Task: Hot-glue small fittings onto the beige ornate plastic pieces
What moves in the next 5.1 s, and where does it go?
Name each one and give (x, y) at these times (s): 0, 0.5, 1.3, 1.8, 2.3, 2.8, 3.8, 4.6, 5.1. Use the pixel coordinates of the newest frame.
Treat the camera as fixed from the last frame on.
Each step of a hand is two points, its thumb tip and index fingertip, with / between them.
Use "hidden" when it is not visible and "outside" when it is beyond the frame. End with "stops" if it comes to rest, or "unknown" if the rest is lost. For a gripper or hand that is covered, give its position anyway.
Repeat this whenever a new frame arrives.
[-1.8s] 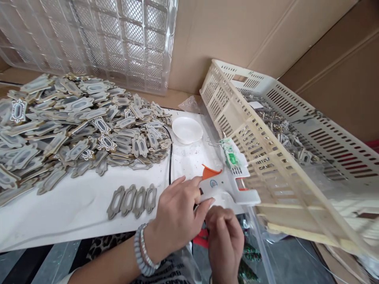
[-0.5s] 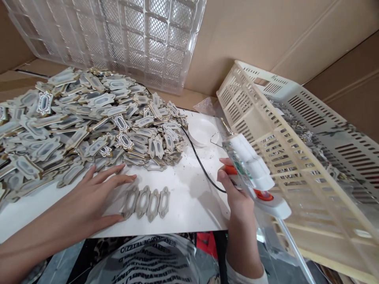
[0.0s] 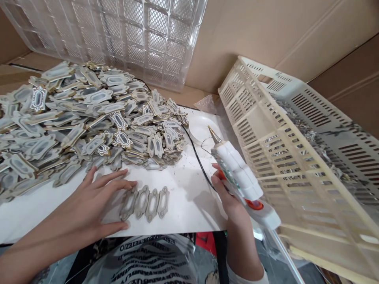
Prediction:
white hot glue gun: (240, 180) (224, 188) (199, 199) (199, 197) (204, 198) (202, 204) (204, 200) (225, 177) (222, 176)
beige ornate plastic piece: (129, 204) (132, 177) (153, 167) (153, 168) (153, 169) (147, 161) (147, 159) (124, 130) (123, 99)
left hand: (125, 219)/(132, 187) (137, 193)/(118, 176) (163, 179)/(149, 169) (165, 181)/(158, 163) (164, 181)/(157, 165) (160, 173)/(130, 178) (158, 173)/(119, 192) (137, 138)/(112, 112) (147, 124)/(126, 87)

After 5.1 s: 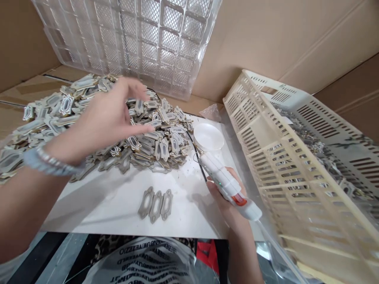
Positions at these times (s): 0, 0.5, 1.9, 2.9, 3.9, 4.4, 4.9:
white hot glue gun: (225, 181) (226, 184) (208, 196) (215, 194) (206, 201) (202, 193) (218, 183)
beige ornate plastic piece: (146, 203) (147, 202) (173, 164) (169, 160) (167, 155) (164, 153) (152, 133)
left hand: (157, 129)/(142, 96) (138, 210)/(149, 191) (173, 171)/(166, 160) (170, 170)/(171, 145) (163, 160)/(154, 171) (158, 157)/(154, 163) (151, 138)/(153, 116)
right hand: (208, 181)/(214, 190) (208, 182)/(212, 185) (203, 186)/(197, 188) (209, 186)/(204, 193) (203, 187)/(197, 196) (207, 187)/(198, 188) (210, 180)/(206, 179)

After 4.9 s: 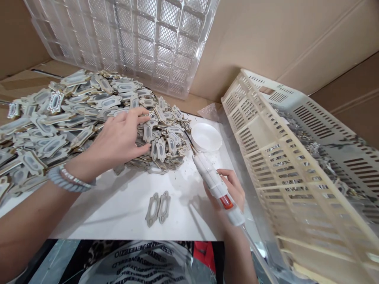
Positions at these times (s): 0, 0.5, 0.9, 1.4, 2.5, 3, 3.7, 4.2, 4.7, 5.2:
white hot glue gun: (216, 185) (218, 186) (218, 184) (206, 198) (205, 195) (205, 201) (203, 202) (204, 202) (203, 198) (210, 184)
beige ornate plastic piece: (147, 133) (140, 141) stops
beige ornate plastic piece: (153, 209) (153, 209) (154, 207) (167, 161) (171, 165) (164, 155) (164, 155) (165, 156) (163, 154) (146, 141)
left hand: (147, 138)/(148, 116) (141, 212)/(152, 184) (147, 212)/(155, 192) (171, 168)/(165, 154) (172, 171)/(175, 148) (167, 164)/(163, 145) (167, 160)/(161, 157) (165, 161)/(146, 173) (165, 159)/(142, 172) (145, 147)/(142, 130)
right hand: (207, 181)/(203, 180) (211, 183)/(208, 185) (206, 185)/(201, 184) (199, 196)/(195, 197) (198, 194)/(197, 197) (197, 198)/(196, 201) (195, 200)/(192, 203) (197, 200)/(195, 205) (200, 197)/(195, 202) (203, 184)/(202, 187)

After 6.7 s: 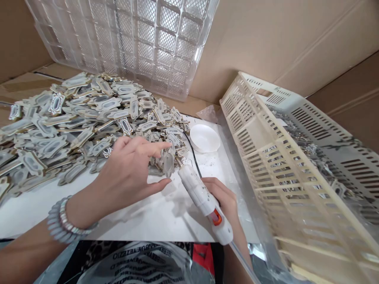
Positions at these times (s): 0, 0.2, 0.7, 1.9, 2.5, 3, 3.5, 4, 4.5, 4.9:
white hot glue gun: (203, 199) (203, 198) (228, 195) (261, 193) (248, 193) (203, 204) (191, 208) stops
beige ornate plastic piece: (168, 164) (170, 163) (170, 162) hidden (163, 193) stops
small clear plastic insert: hidden hidden hidden hidden hidden hidden hidden (154, 195) (177, 184) (181, 189)
left hand: (166, 170)/(164, 151) (170, 171)/(168, 151) (167, 171)/(172, 148) (188, 195)/(183, 179) (169, 236)/(179, 226) (134, 191)/(144, 178) (132, 188)/(140, 174) (147, 195)/(158, 185) (161, 200)/(176, 188) (162, 198)/(174, 182)
right hand: (198, 195)/(193, 195) (198, 194)/(192, 193) (209, 189)/(204, 193) (220, 185)/(221, 198) (215, 189)/(216, 193) (213, 201)/(201, 196) (216, 216)/(197, 201) (210, 202)/(202, 187) (183, 188)/(175, 184) (184, 192)/(179, 199)

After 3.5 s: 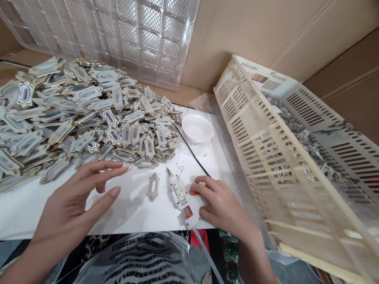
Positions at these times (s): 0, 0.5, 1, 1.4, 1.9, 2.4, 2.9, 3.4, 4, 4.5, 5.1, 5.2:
small clear plastic insert: hidden (141, 189) (165, 177) (167, 182) (170, 182) (171, 183) (171, 181) (172, 184) (171, 183) (181, 179) stops
left hand: (118, 183)/(126, 169) (133, 190)/(145, 179) (149, 194)/(164, 181) (150, 192)/(162, 175) (168, 184)/(168, 177) (171, 181)/(165, 191) (165, 180)/(171, 184) (171, 186)/(169, 195) (172, 184)/(168, 196) (146, 175)/(150, 181) (136, 171)/(131, 177) (144, 172)/(145, 170)
right hand: (209, 205)/(190, 192) (201, 193)/(193, 179) (170, 181)/(160, 177) (171, 185)/(166, 192) (174, 183)/(175, 189) (174, 186)/(176, 193) (177, 183)/(184, 188) (174, 186)/(181, 191) (174, 186)/(183, 191) (184, 175)/(196, 179) (182, 178)/(195, 177) (181, 179)/(193, 179)

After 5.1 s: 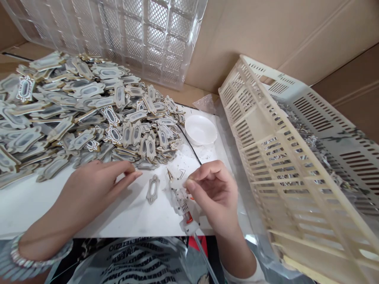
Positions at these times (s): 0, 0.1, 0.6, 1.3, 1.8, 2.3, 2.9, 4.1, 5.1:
beige ornate plastic piece: (153, 189) (153, 189) (153, 189) (153, 189) (153, 189) (153, 188) (162, 188) (169, 190) (201, 199)
small clear plastic insert: (181, 185) (180, 185) (175, 185) (180, 186) (188, 186) (181, 183) (164, 188) (170, 189) hidden
left hand: (135, 173)/(130, 179) (144, 174)/(145, 172) (168, 182)/(171, 191) (168, 184)/(172, 187) (136, 168)/(132, 188) (146, 198)/(152, 173) (164, 199)/(157, 173) (175, 202)/(170, 175) (152, 182)/(148, 153)
right hand: (184, 182)/(197, 183) (183, 184)/(196, 185) (181, 187)/(187, 194) (188, 186)/(197, 198) (194, 184)/(203, 196) (186, 185)/(189, 183) (174, 190)/(162, 197) (168, 187)/(178, 172) (200, 191)/(208, 184)

